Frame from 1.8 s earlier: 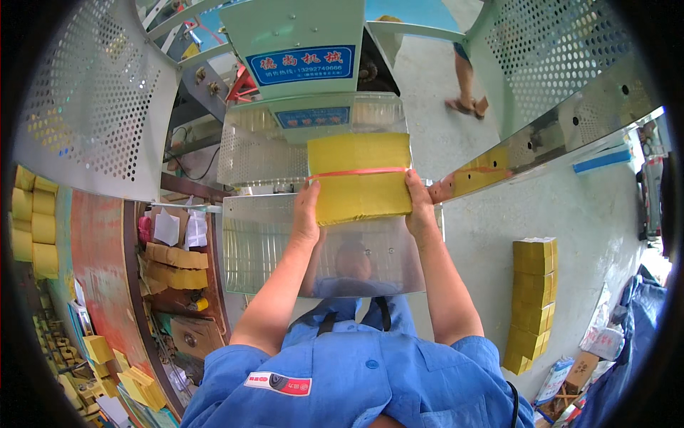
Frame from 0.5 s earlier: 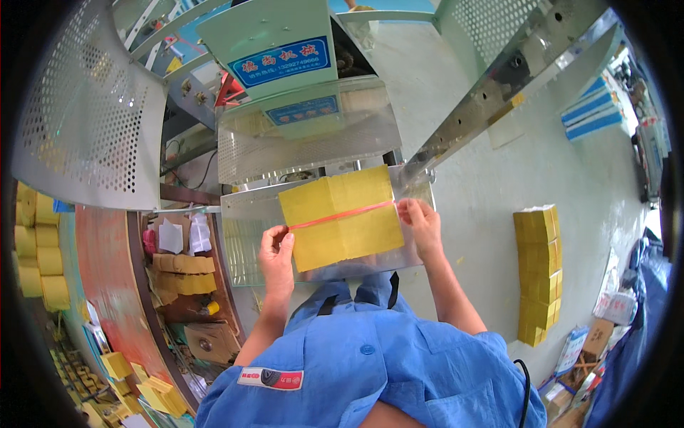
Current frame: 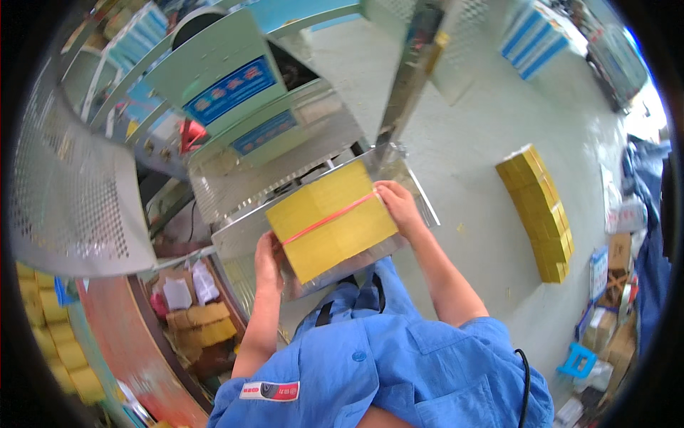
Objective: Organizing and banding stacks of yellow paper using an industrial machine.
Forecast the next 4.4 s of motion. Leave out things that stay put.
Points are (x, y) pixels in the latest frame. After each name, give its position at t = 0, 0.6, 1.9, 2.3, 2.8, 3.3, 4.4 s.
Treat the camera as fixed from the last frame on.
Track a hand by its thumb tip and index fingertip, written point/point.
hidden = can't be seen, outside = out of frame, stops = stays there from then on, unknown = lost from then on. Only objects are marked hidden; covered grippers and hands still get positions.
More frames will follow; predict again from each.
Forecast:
yellow paper bundle with red band: (330, 220) (427, 256) (595, 289) (584, 282) (567, 269) stops
left hand: (270, 235)/(281, 232) (385, 237)/(392, 235) (602, 264)/(595, 264) (587, 266)/(580, 263) (568, 265)/(565, 256) (571, 268)/(569, 260) (592, 309)/(589, 302)
right hand: (381, 187)/(374, 187) (471, 246)/(463, 240) (593, 304)/(589, 300) (582, 296)/(578, 293) (566, 282)/(562, 280) (565, 287)/(563, 286) (596, 303)/(591, 302)

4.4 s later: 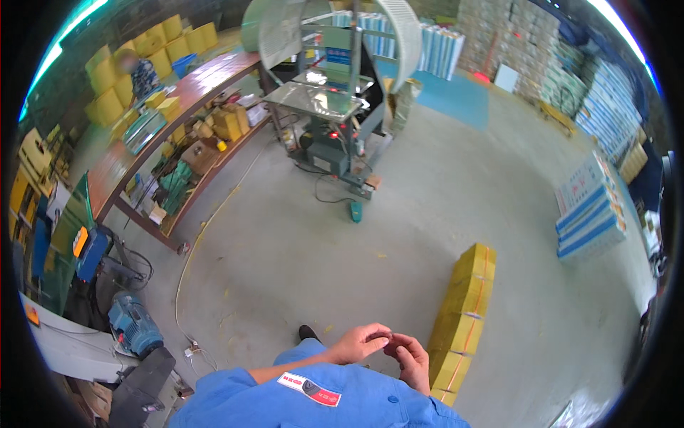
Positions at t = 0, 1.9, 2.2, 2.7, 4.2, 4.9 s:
left hand: (383, 342)/(389, 334) (326, 124)/(331, 127) (356, 122)/(361, 120) (354, 127)/(361, 126) (360, 130)/(364, 128) (285, 131)/(285, 133)
right hand: (397, 349)/(393, 337) (335, 134)/(336, 133) (370, 145)/(372, 143) (360, 160)/(366, 159) (337, 169)/(337, 169) (329, 131)/(325, 133)

